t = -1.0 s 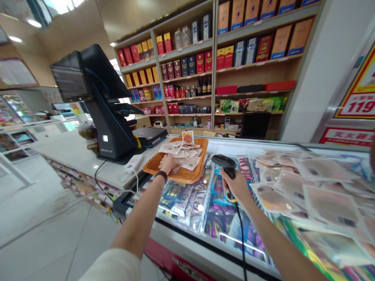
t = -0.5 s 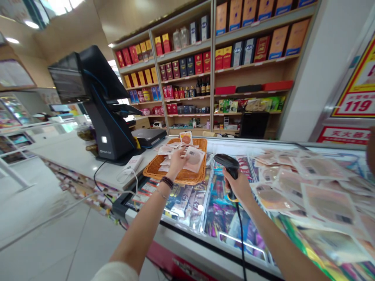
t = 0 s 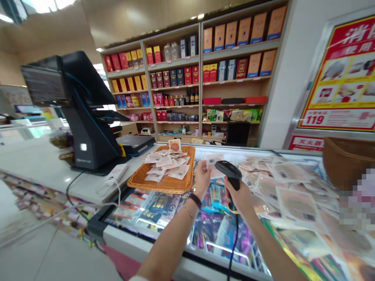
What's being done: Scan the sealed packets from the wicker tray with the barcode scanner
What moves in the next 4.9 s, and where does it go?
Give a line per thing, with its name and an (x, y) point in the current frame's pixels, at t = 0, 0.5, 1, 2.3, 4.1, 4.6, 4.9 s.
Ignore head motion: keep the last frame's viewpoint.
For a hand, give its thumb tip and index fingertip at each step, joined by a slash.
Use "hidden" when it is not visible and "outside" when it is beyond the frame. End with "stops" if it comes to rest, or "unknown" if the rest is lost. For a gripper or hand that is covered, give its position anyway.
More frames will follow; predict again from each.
black handheld barcode scanner: (230, 171) (227, 176) (227, 176) (311, 183) (219, 172) stops
sealed translucent snack packet: hidden hidden hidden hidden hidden (173, 166) (180, 161)
right hand: (223, 177)/(228, 188) (223, 182)/(229, 195) (223, 183)/(228, 195) (296, 185)/(301, 203) (212, 178)/(218, 188) stops

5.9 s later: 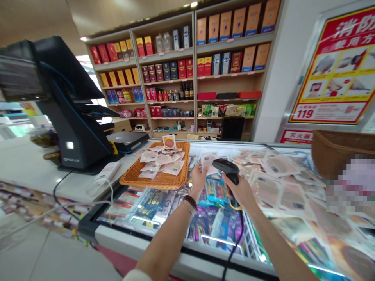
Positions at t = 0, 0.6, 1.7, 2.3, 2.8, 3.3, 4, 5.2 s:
black handheld barcode scanner: (227, 168) (229, 167) (283, 163) (206, 161) (212, 166) (216, 166) (232, 161) (228, 170)
sealed translucent snack packet: (209, 163) (207, 162) (246, 157) hidden hidden hidden hidden hidden
sealed translucent snack packet: hidden hidden hidden hidden (167, 158) (166, 165) (211, 154) (208, 163)
left hand: (208, 168)/(206, 164) (208, 166)/(204, 165) (237, 163)/(239, 154) (159, 162)/(155, 160) (164, 162)/(156, 156) (159, 172)/(157, 164) (204, 160)/(203, 157) (207, 167)/(204, 166)
right hand: (221, 174)/(227, 186) (223, 174)/(229, 186) (271, 167)/(276, 180) (199, 167)/(205, 174) (205, 171)/(210, 180) (208, 170)/(213, 179) (223, 166)/(228, 177) (222, 176)/(228, 187)

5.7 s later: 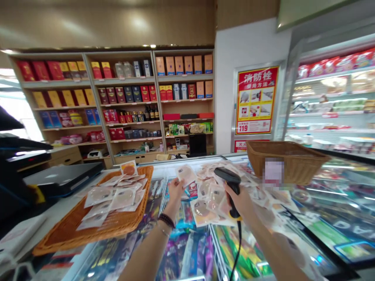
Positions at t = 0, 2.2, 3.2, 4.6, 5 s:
black handheld barcode scanner: (229, 177) (175, 190) (183, 192) (253, 177) (246, 179)
sealed translucent snack packet: hidden (139, 181) (172, 189) (214, 167) (213, 172)
left hand: (186, 178)/(182, 178) (128, 186)/(127, 187) (166, 195)/(164, 195) (209, 171)/(206, 169) (212, 175)/(213, 175)
right hand: (222, 183)/(228, 194) (167, 196)/(174, 205) (178, 200)/(186, 210) (244, 181)/(251, 192) (238, 184)/(245, 195)

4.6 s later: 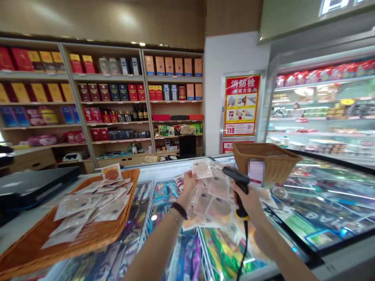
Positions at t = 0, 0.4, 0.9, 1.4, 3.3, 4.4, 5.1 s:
black handheld barcode scanner: (237, 177) (232, 180) (165, 184) (160, 194) (162, 194) (175, 195) (179, 191)
left hand: (197, 172)/(194, 171) (200, 177)/(201, 176) (118, 199)/(122, 194) (120, 213)/(110, 206) unknown
right hand: (230, 181)/(236, 192) (224, 185)/(230, 196) (157, 192)/(165, 199) (152, 202)/(159, 211) (154, 202)/(161, 212) (174, 204)/(179, 211) (176, 200)/(182, 208)

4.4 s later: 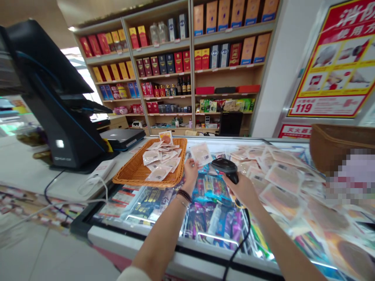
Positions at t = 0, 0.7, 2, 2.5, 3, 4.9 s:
black handheld barcode scanner: (226, 167) (231, 164) (240, 155) (208, 164) (219, 165) (248, 159)
sealed translucent snack packet: hidden hidden hidden (163, 169) hidden (207, 150)
left hand: (199, 160)/(195, 161) (200, 159)/(196, 161) (195, 149)/(196, 147) (162, 169)/(154, 168) unknown
right hand: (224, 175)/(229, 183) (228, 172)/(233, 181) (231, 160)/(237, 171) (202, 171)/(208, 178) (211, 170)/(216, 178) (242, 164)/(247, 174)

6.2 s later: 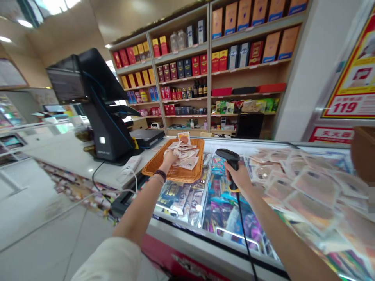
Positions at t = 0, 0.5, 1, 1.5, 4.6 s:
sealed translucent snack packet: hidden (171, 152) (188, 147) (205, 147) hidden
left hand: (178, 156)/(175, 151) (171, 159)/(166, 152) (183, 155)/(182, 154) (207, 153)/(201, 152) unknown
right hand: (222, 161)/(228, 169) (224, 165)/(229, 174) (225, 166)/(230, 175) (224, 166)/(229, 177) (220, 168)/(225, 177)

